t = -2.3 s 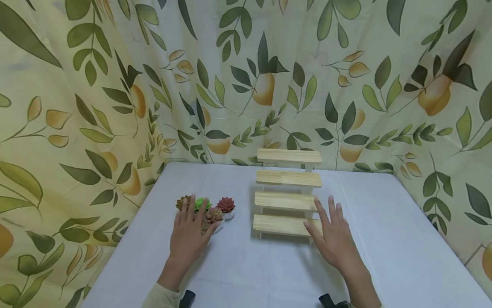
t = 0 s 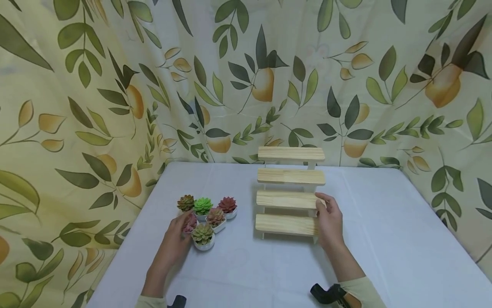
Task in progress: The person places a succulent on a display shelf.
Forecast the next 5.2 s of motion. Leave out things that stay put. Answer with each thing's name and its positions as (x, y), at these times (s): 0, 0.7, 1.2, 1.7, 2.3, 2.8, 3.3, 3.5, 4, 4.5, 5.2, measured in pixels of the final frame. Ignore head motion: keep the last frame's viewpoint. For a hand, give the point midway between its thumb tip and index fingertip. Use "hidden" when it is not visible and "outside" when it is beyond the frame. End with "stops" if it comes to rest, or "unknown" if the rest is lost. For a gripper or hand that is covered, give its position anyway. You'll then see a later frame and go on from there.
pink succulent in round white pot: (189, 227) (188, 227) (182, 222) (183, 211) (189, 201) (208, 192) (224, 189) (231, 185) (240, 176) (246, 168) (255, 153)
left hand: (200, 222) (201, 225) (195, 217) (196, 209) (201, 200) (218, 192) (235, 189) (242, 184) (250, 175) (256, 167) (265, 153)

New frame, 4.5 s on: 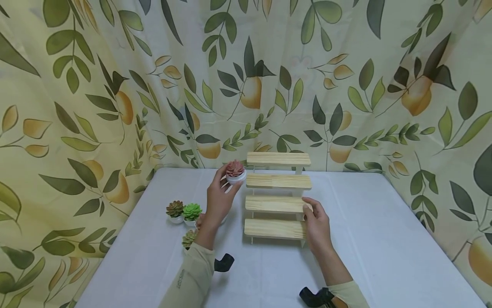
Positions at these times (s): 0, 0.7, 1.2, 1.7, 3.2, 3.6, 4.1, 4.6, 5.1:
pink succulent in round white pot: (235, 172) (243, 158) (249, 153) (255, 151) (261, 149) stops
left hand: (245, 172) (254, 157) (259, 152) (265, 150) (270, 150) (264, 152) (255, 164) (235, 182) (239, 195)

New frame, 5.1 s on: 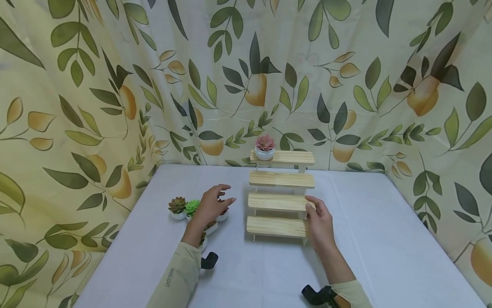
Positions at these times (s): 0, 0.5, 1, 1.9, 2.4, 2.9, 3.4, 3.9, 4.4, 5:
olive green succulent in round white pot: (201, 241) (201, 241) (201, 241) (201, 241) (201, 241) (193, 240) (193, 240) (193, 240) (194, 240) (192, 233)
left hand: (242, 193) (235, 199) (226, 207) (216, 217) (212, 224) (210, 230) (209, 235) unknown

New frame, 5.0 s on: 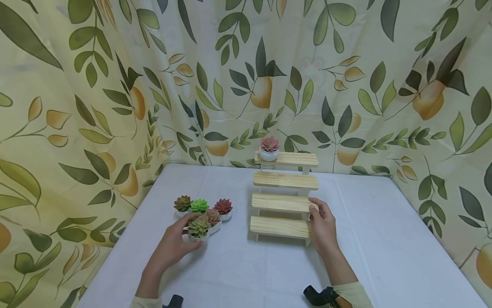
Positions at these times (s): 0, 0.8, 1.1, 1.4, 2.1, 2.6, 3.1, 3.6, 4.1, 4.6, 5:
olive green succulent in round white pot: (198, 228) (223, 209) (232, 199) (241, 191) (254, 178) (266, 174) (278, 171) (290, 161) (293, 157) (300, 152) (302, 150)
left hand: (212, 229) (235, 211) (246, 200) (255, 192) (265, 178) (277, 174) (289, 171) (300, 162) (303, 157) (309, 154) (310, 151)

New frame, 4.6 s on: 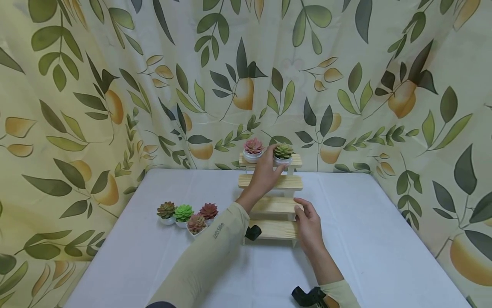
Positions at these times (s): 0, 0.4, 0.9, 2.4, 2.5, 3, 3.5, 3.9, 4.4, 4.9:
left hand: (292, 154) (293, 151) (294, 148) (288, 181) (284, 183) (253, 190) (232, 198) (219, 209) (215, 220) (212, 229)

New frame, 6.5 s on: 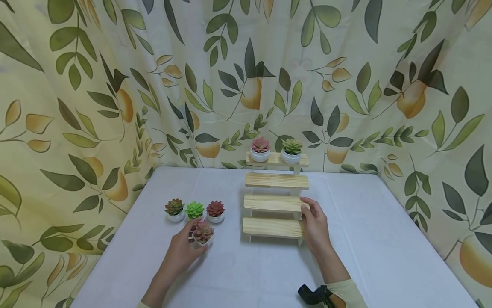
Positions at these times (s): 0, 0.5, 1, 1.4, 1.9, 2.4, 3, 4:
dusty pink succulent in angular white pot: (201, 234) (210, 222) (224, 208) (234, 195) (245, 187) (250, 179) (259, 174) (261, 172)
left hand: (213, 231) (219, 222) (232, 208) (242, 195) (252, 186) (258, 178) (266, 173) (269, 172)

